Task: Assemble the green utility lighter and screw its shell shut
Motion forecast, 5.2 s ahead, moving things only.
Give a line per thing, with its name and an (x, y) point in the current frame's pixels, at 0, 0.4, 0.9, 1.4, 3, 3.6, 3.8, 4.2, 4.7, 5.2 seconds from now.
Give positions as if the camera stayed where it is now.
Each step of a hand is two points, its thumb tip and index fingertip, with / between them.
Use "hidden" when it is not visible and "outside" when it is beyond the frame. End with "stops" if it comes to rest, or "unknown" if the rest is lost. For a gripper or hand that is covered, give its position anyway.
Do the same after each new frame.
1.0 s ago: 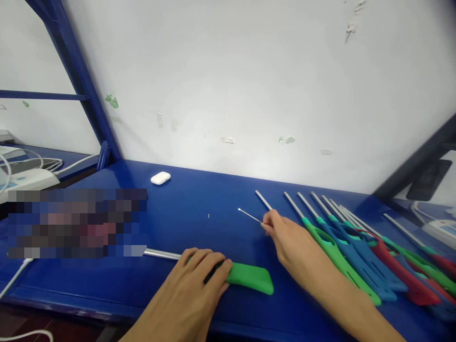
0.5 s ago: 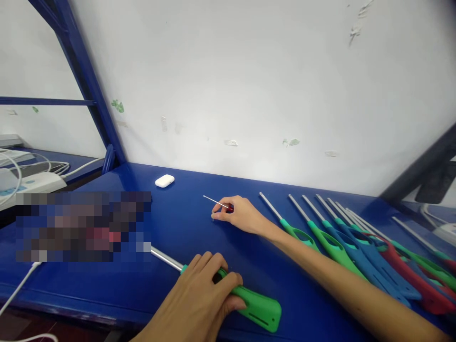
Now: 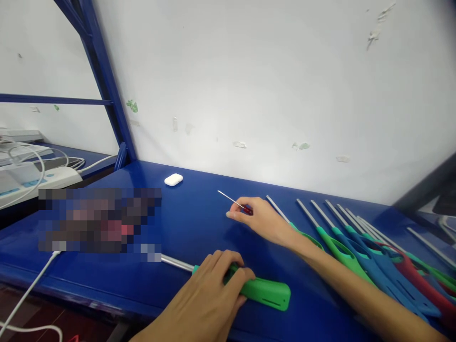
small screwdriver with red and purple handle: (244, 208) (315, 265) (299, 293) (328, 307) (318, 282) (325, 278) (323, 279) (322, 290) (317, 288) (325, 283)
tiny silver screw: (227, 217) hidden hidden hidden hidden (300, 275) (298, 288) (293, 282) (287, 275) hidden
left hand: (234, 292)/(253, 280) (234, 282)/(256, 269) (235, 281)/(258, 269) (234, 281)/(257, 268) (241, 291)/(253, 272) (238, 279)/(256, 266) stops
right hand: (227, 213)/(231, 218) (288, 257)/(290, 268) (289, 281)/(276, 283) (299, 295)/(292, 267) (297, 278)/(298, 272) (301, 265)/(300, 274) (300, 266)/(298, 273) (295, 277)/(296, 289) (290, 276)/(290, 280) (293, 269)/(288, 263)

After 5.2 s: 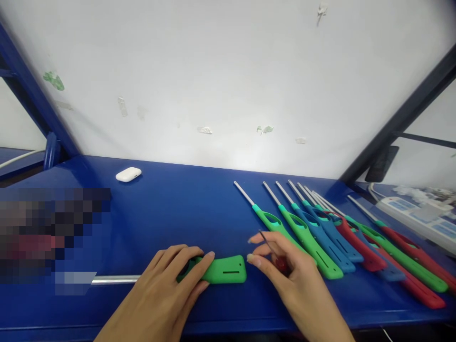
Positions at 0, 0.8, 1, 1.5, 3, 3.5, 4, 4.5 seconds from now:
small screwdriver with red and purple handle: (278, 258) (266, 267) (265, 268) (269, 295) (274, 308) (282, 301) (290, 252) (325, 258)
right hand: (251, 252)/(247, 246) (239, 257)/(235, 271) (240, 257)/(234, 269) (249, 273)/(233, 268) (251, 283)/(229, 270) (252, 278)/(235, 264) (278, 254)/(293, 271) (324, 250)/(300, 271)

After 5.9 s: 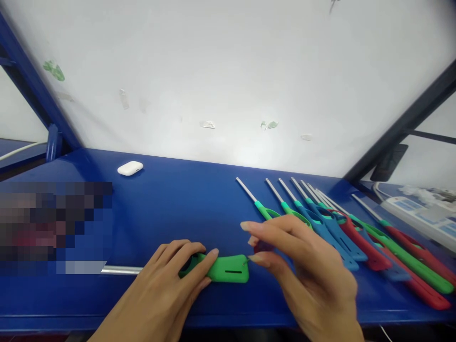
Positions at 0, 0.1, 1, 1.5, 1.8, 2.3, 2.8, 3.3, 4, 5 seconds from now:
green utility lighter: (199, 266) (200, 266) (201, 266) (201, 266) (200, 266) (201, 266) (200, 266) (199, 266) (199, 266) (249, 257)
small screwdriver with red and purple handle: (262, 247) (262, 244) (261, 241) (261, 245) (262, 241) (263, 243) (263, 243) (262, 245) (258, 249) (370, 253)
left hand: (200, 275)/(222, 253) (200, 275)/(222, 254) (198, 274)/(221, 254) (198, 275)/(222, 253) (198, 274)/(223, 252) (199, 274)/(222, 253) (198, 274)/(222, 253) (198, 274)/(221, 254) (199, 275)/(222, 255) (217, 264)/(246, 242)
right hand: (263, 247)/(248, 224) (266, 245)/(246, 220) (260, 246)/(249, 223) (260, 248)/(253, 229) (264, 243)/(256, 226) (267, 242)/(251, 215) (258, 244)/(250, 221) (265, 243)/(246, 228) (265, 245)/(248, 231) (399, 233)/(385, 225)

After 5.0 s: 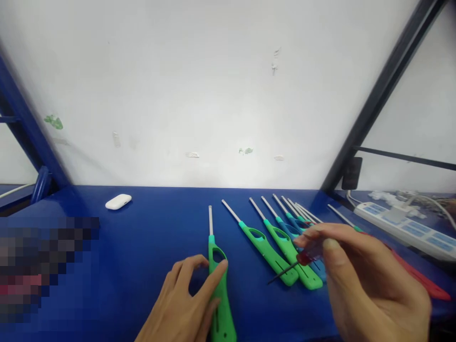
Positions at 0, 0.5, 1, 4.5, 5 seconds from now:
green utility lighter: (219, 276) (247, 250) stops
small screwdriver with red and purple handle: (304, 258) (252, 254) (186, 276) (175, 271) (175, 271)
red utility lighter: (398, 258) (398, 258) (398, 258) (347, 235) (370, 232)
right hand: (320, 239)/(310, 235) (268, 251)/(268, 258) (216, 325)/(218, 268) (351, 238)/(357, 239) (368, 230)/(379, 238)

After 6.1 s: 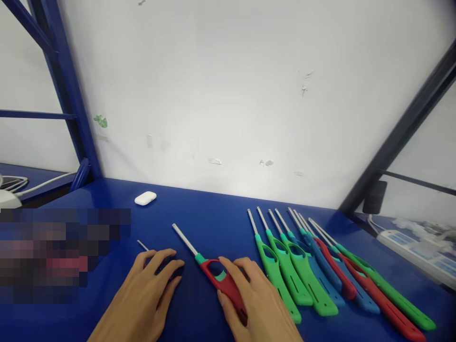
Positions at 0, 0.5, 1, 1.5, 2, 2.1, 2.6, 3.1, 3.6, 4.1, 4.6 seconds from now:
small screwdriver with red and purple handle: (151, 254) (208, 291) (263, 280) (283, 277) (274, 271) (268, 267) (253, 262) (260, 262) (256, 259) (257, 265) (255, 257)
red utility lighter: (219, 279) (217, 270) (212, 278) (208, 285) stops
left hand: (179, 270)/(185, 266) (210, 317)/(218, 316) unknown
right hand: (224, 294)/(218, 259) (227, 304)/(214, 281) (256, 276)/(251, 278) (279, 266)/(289, 239) (267, 265)/(268, 240) (262, 262)/(262, 237) (259, 247)/(247, 247) (266, 245)/(260, 250) (267, 241)/(256, 243) (262, 246)/(258, 248) (264, 242)/(253, 240)

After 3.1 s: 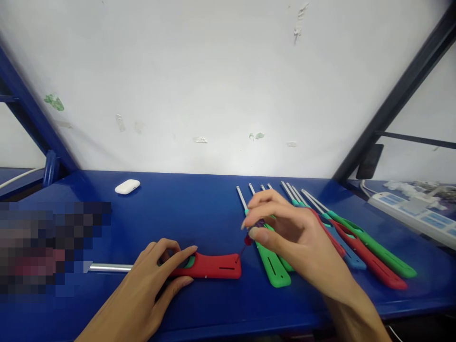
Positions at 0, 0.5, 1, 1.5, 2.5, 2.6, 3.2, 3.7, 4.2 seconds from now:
small screwdriver with red and purple handle: (249, 237) (245, 235) (246, 240) (244, 233) (244, 232) (242, 231) (245, 230) (265, 223) (246, 248)
right hand: (246, 222)/(240, 228) (248, 218)/(235, 221) (242, 224)/(237, 226) (244, 219)/(232, 219) (236, 227)/(232, 228) (238, 225)/(230, 220) (237, 236)/(233, 227) (247, 233)/(234, 223) (239, 255)/(240, 265)

